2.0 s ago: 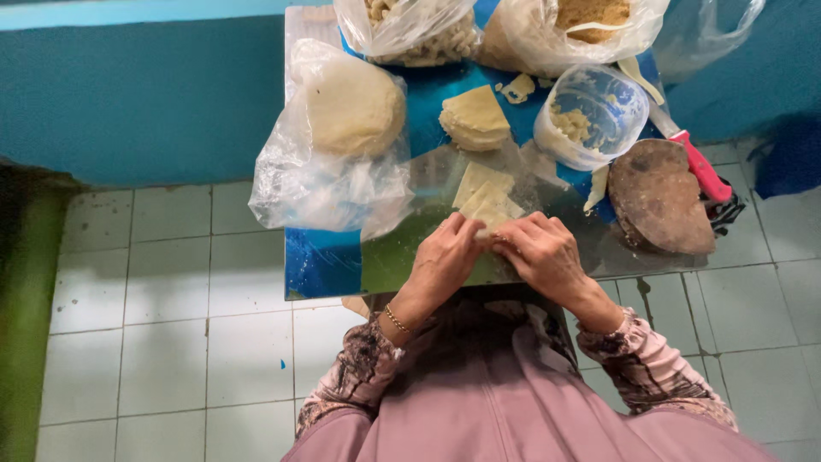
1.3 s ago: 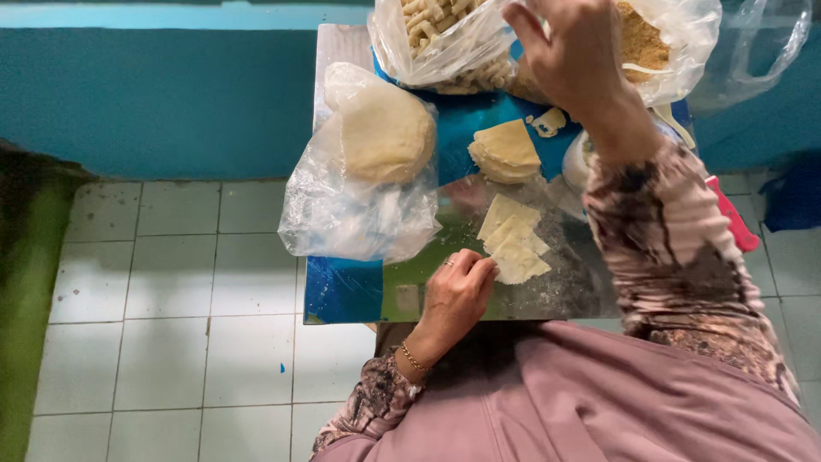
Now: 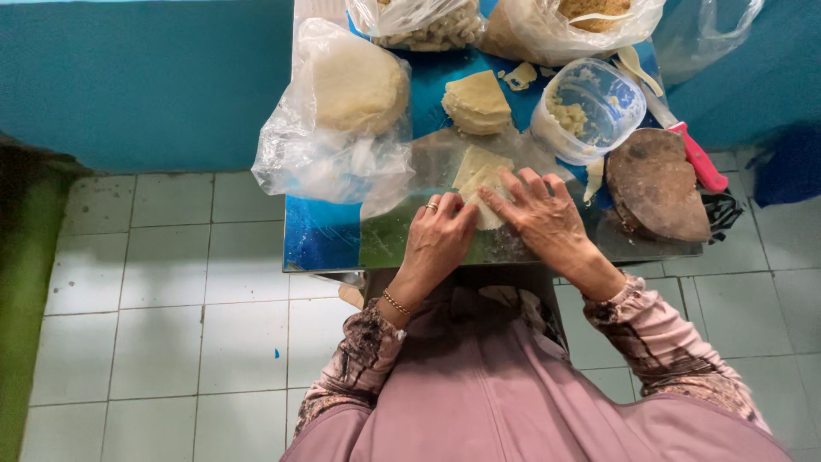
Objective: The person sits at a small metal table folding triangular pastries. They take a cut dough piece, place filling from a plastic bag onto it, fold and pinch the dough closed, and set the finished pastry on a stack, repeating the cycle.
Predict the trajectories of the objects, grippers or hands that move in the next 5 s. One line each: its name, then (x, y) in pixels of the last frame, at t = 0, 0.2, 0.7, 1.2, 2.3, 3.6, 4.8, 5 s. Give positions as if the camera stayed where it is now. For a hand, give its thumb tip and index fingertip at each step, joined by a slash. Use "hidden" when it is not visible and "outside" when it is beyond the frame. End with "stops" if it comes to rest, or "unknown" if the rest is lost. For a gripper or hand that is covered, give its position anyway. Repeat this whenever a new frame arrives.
small cream plastic spoon: (594, 18) (594, 18) (591, 19) hidden (506, 201) hidden hidden hidden
left hand: (472, 220)/(470, 216) (471, 221)/(470, 216) (473, 219)/(469, 217) (478, 227)/(474, 224) (477, 220)/(487, 200) (470, 218)/(462, 216) (481, 219)/(478, 210) (480, 204)/(480, 202)
right hand: (510, 206)/(481, 185) (517, 182)/(488, 159) (612, 17)/(610, 10) (592, 27)/(592, 27) (536, 205)/(527, 191) (533, 194)/(539, 191) (489, 207)/(492, 199) (491, 203)/(493, 196)

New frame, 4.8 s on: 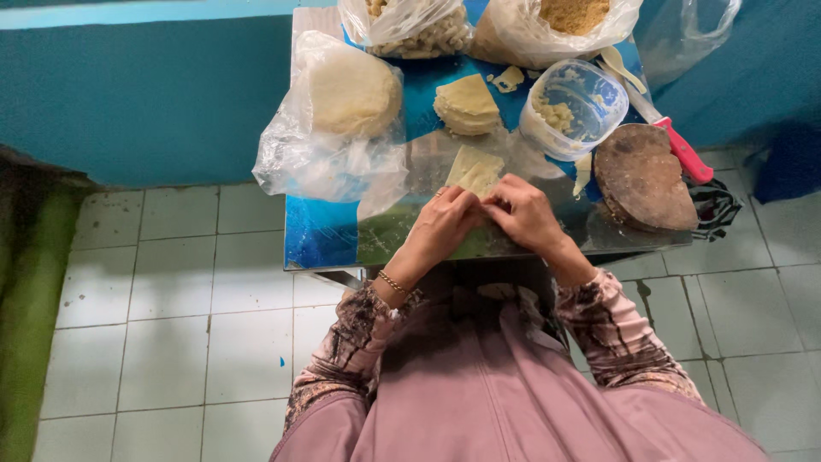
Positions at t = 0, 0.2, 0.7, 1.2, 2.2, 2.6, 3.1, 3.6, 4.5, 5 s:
thin triangular dough piece: (482, 203) (483, 204) (481, 196) (478, 190) (484, 178) (493, 145) hidden hidden hidden hidden
left hand: (476, 218)/(473, 210) (475, 204)/(475, 201) (474, 198)/(473, 197) (474, 187)/(471, 183) (470, 180)/(470, 175) (468, 202)/(469, 189) (470, 212)/(470, 204) (473, 209)/(469, 203) (473, 218)/(470, 207) (473, 220)/(470, 210)
right hand: (484, 206)/(487, 199) (486, 202)/(488, 196) (480, 196)/(488, 187) (485, 190)/(488, 184) (494, 178)/(494, 173) (499, 145)/(501, 135) outside (594, 33)/(596, 31) (559, 36)/(563, 27) (562, 39)/(565, 29)

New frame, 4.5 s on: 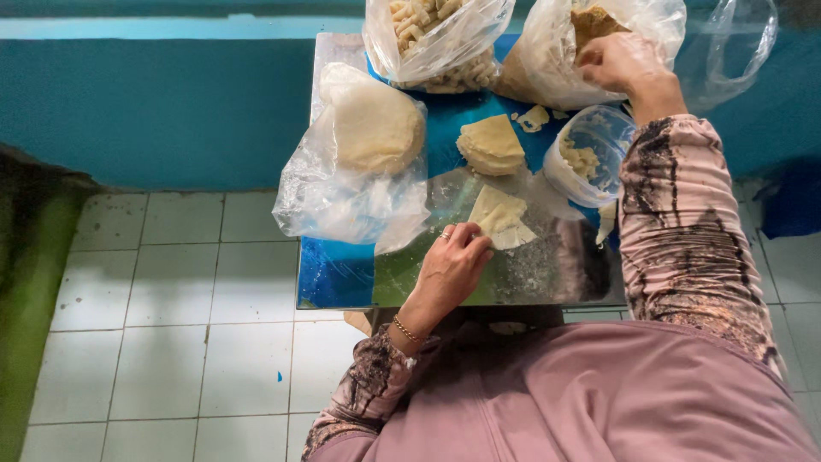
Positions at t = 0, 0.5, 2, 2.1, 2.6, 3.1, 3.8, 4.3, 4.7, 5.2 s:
small cream plastic spoon: hidden hidden hidden hidden (594, 83) (625, 73) (520, 224) (547, 209) (640, 46) (618, 73)
left hand: (489, 255)/(486, 244) (488, 257)/(487, 247) (486, 268)/(487, 257) (485, 267)/(486, 256) (486, 263)/(487, 253) (487, 261)/(486, 248) (481, 249)/(499, 227) (479, 251)/(483, 233) (474, 248)/(470, 239) (473, 242)/(468, 237)
right hand: (580, 70)/(585, 61) (583, 72)/(586, 63) (589, 114)/(583, 111) (592, 109)/(580, 107) (599, 75)/(598, 78) (652, 87)/(641, 83) (555, 232)/(534, 216) (580, 212)/(567, 204) (679, 51)/(671, 52) (620, 133)/(623, 132)

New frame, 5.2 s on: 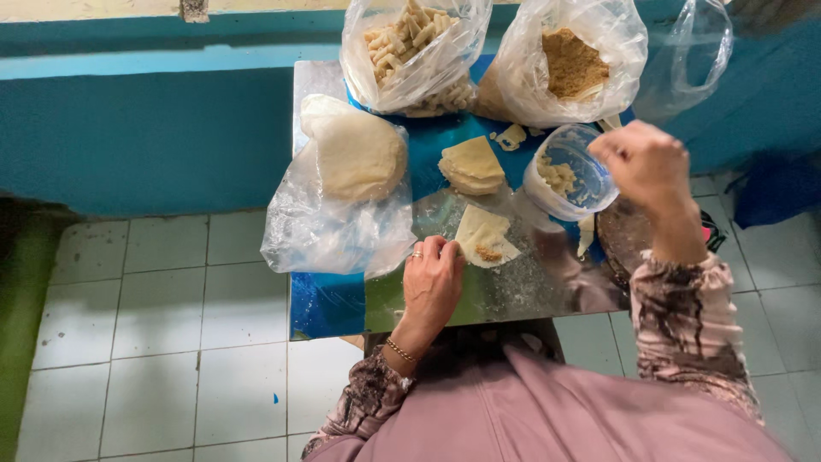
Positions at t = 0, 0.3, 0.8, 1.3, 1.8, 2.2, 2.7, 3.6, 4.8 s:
left hand: (461, 258)/(455, 253) (460, 257)/(455, 253) (461, 256)/(456, 251) (462, 259)/(466, 248) (459, 265)/(466, 250) (459, 265)/(467, 251) (461, 266)/(467, 253) (461, 247)/(459, 243) (476, 258)/(477, 246)
right hand: (594, 145)/(597, 143) (563, 179)/(568, 164) (555, 173)/(556, 165) (529, 207)/(521, 196) (517, 233)/(493, 216) (503, 223)/(476, 203) (520, 240)/(491, 219) (497, 248)/(506, 232) (493, 258)/(502, 233)

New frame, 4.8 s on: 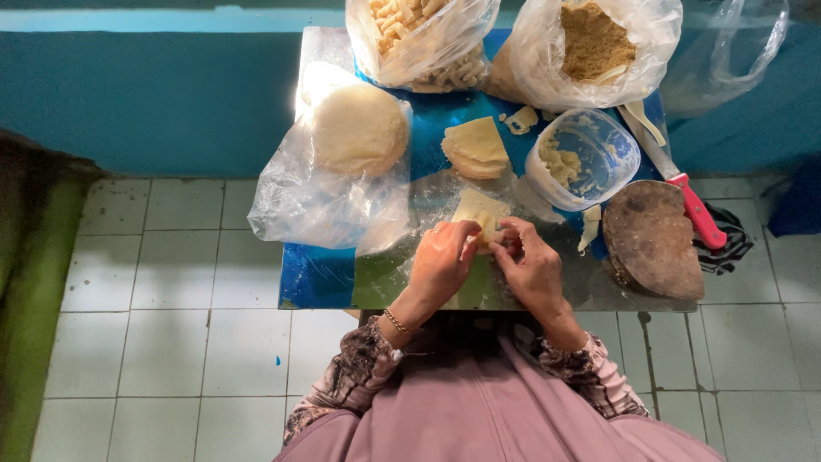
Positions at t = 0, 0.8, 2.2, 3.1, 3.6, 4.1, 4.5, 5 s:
thin triangular dough piece: (486, 234) (483, 234) (490, 250) (488, 259) (490, 257) (485, 256) (485, 247) hidden
left hand: (475, 244)/(476, 232) (471, 250)/(478, 240) (480, 257)/(479, 258) (478, 278)/(482, 275) (482, 267)/(477, 267) (481, 263)/(479, 256) (478, 256)/(476, 245) (461, 241)/(459, 228)
right hand: (493, 245)/(504, 221) (486, 257)/(486, 233) (496, 264)/(498, 259) (494, 272)/(499, 266) (492, 267)/(498, 260) (491, 263)/(495, 254) (492, 263)/(492, 246) (495, 68)/(483, 60)

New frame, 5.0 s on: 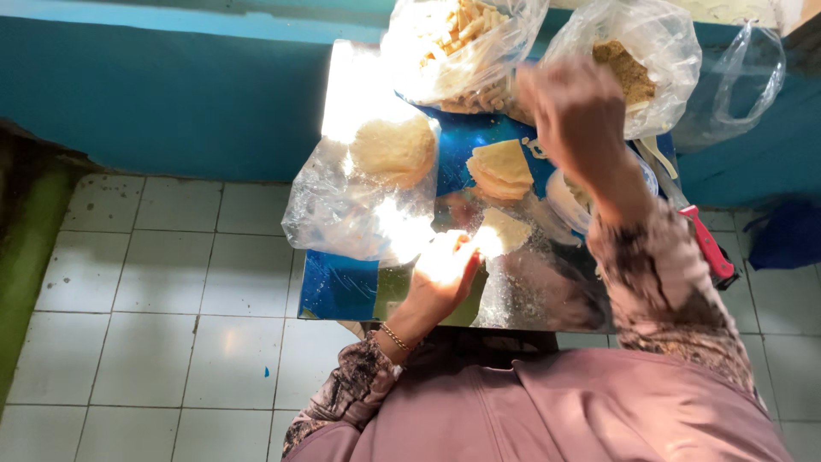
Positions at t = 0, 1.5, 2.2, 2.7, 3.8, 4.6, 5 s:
small cream plastic spoon: (638, 107) (638, 107) (618, 98) hidden (597, 95) (596, 96) (602, 88)
left hand: (480, 259)/(479, 245) (478, 267)/(481, 245) (476, 266)/(479, 248) (478, 247)/(472, 239) (470, 257)/(470, 248) (484, 223)/(491, 215) (495, 225)/(493, 223)
right hand: (526, 94)/(516, 86) (550, 211)/(541, 197) (642, 91)/(639, 97) (606, 106)/(605, 108) (616, 92)/(608, 95) (611, 93)/(610, 91) (620, 88)/(620, 89)

